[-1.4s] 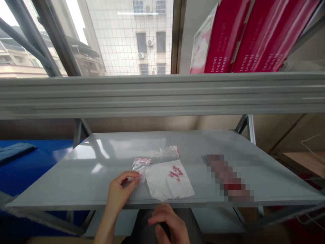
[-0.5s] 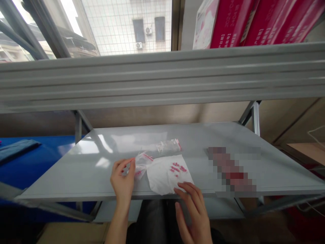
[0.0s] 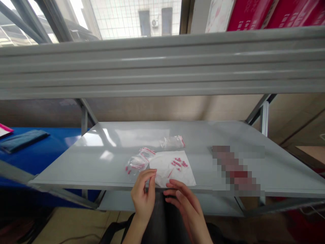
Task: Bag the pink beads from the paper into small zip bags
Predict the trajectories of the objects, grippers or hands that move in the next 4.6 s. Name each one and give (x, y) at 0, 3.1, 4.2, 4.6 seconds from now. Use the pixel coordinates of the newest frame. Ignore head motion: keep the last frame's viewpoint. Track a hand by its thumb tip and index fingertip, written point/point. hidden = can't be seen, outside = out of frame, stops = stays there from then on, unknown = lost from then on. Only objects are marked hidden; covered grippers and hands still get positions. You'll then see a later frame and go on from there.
small clear zip bag: (161, 178) hidden (169, 221) (169, 226)
left hand: (152, 177)/(156, 176) (165, 243)/outside (180, 233)/(178, 202) outside/(185, 216)
right hand: (178, 188)/(172, 180) outside (188, 224)/(177, 225) (178, 228)/(171, 242)

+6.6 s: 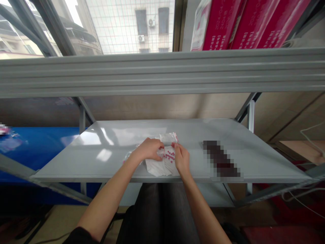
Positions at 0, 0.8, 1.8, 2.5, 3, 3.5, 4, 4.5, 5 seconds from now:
small clear zip bag: (160, 152) hidden (158, 150) (162, 152) (160, 149) (167, 176) (169, 197) (168, 198) (170, 165)
left hand: (161, 158)/(163, 152) (157, 156)/(162, 158) (158, 153)/(163, 146) (158, 153)/(164, 151) (160, 152)/(165, 144) (173, 192)/(159, 161) (162, 194)/(159, 204) (159, 200)/(156, 215) (163, 212)/(164, 228)
right hand: (176, 144)/(170, 145) (175, 145)/(169, 147) (175, 145)/(169, 146) (174, 146)/(170, 146) (178, 145)/(172, 145) (170, 185)/(173, 190) (177, 197)/(178, 199) (178, 201)/(180, 211) (172, 209)/(169, 218)

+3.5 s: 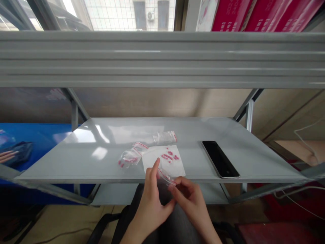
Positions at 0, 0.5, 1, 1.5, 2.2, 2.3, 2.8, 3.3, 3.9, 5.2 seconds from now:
small clear zip bag: (165, 178) (168, 201) (166, 204) (169, 167) (171, 139) (169, 136) stops
small clear zip bag: hidden hidden hidden hidden (131, 158) (131, 158) (129, 165) (158, 194) (165, 202) (163, 210)
left hand: (171, 194)/(157, 161) (160, 197)/(157, 208) (157, 203)/(153, 220) (161, 217)/(162, 234) (127, 172)/(125, 164) (126, 173)/(126, 166) (118, 182)/(120, 181) (143, 211)/(147, 214) (145, 211)/(148, 216) (156, 220)/(156, 231)
right hand: (169, 187)/(171, 192) (175, 200)/(176, 202) (177, 205)/(178, 215) (170, 212)/(167, 223) (178, 139)/(177, 140) (177, 129)/(176, 131) (172, 141)/(171, 141) (170, 181)/(161, 188) (179, 204)/(179, 206) (171, 220)/(176, 224)

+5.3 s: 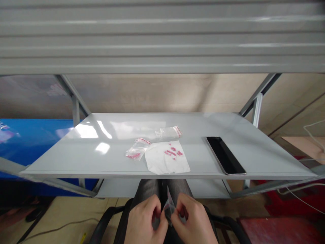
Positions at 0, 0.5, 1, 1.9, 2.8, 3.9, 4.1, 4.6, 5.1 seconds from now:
small clear zip bag: (169, 206) (174, 208) (174, 207) (165, 201) (155, 154) (162, 147) (162, 148) (156, 157) (176, 169)
left hand: (158, 213)/(160, 218) (172, 216)/(180, 194) (179, 217)/(179, 197) (169, 205)/(173, 195) (163, 158)/(162, 149) (162, 154)/(162, 147) (161, 153)/(163, 148) (163, 161)/(164, 148) (181, 186)/(165, 156)
right hand: (176, 214)/(181, 217) (184, 214)/(188, 215) (180, 200)/(178, 202) (180, 200)/(176, 208) (186, 140)/(179, 140) (175, 139)/(168, 141) (175, 139)/(168, 141) (191, 139)/(188, 138) (183, 178)/(182, 183)

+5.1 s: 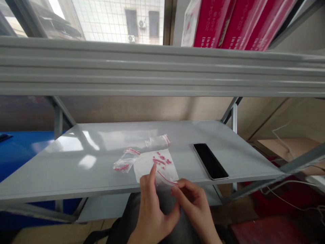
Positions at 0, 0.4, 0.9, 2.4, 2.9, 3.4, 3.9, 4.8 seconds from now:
small clear zip bag: (165, 180) (166, 203) (160, 201) (160, 141) stops
small clear zip bag: hidden hidden (126, 162) (126, 162) (122, 160) (124, 160) (127, 159) (166, 204)
left hand: (171, 197)/(154, 167) (158, 195)/(155, 207) (151, 203)/(154, 214) (126, 167)/(128, 165) (111, 161)/(113, 157) (116, 152)/(119, 150) (115, 168)/(119, 164) (146, 209)/(148, 198)
right hand: (172, 189)/(172, 194) (177, 198)/(178, 205) (171, 205)/(169, 188) (169, 134)/(170, 133) (175, 152)/(170, 155) (141, 176)/(131, 167) (144, 162)/(134, 170) (176, 206)/(176, 209)

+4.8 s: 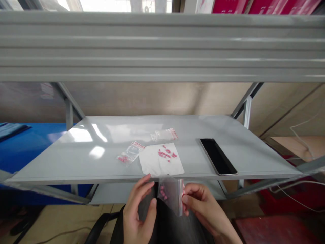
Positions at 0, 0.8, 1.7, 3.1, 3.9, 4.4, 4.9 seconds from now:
small clear zip bag: (171, 195) (165, 202) (166, 208) (160, 204) (144, 157) (152, 153) (152, 152)
left hand: (151, 198)/(153, 188) (163, 212)/(163, 222) (169, 213)/(173, 193) (169, 218)/(169, 188) (152, 158)/(152, 149) (156, 158)/(156, 151) (158, 157)/(156, 151)
right hand: (181, 197)/(181, 199) (162, 211)/(171, 216) (176, 201)/(179, 201) (169, 206)/(163, 215) (176, 141)/(171, 140) (173, 141)/(167, 143) (171, 141)/(165, 143)

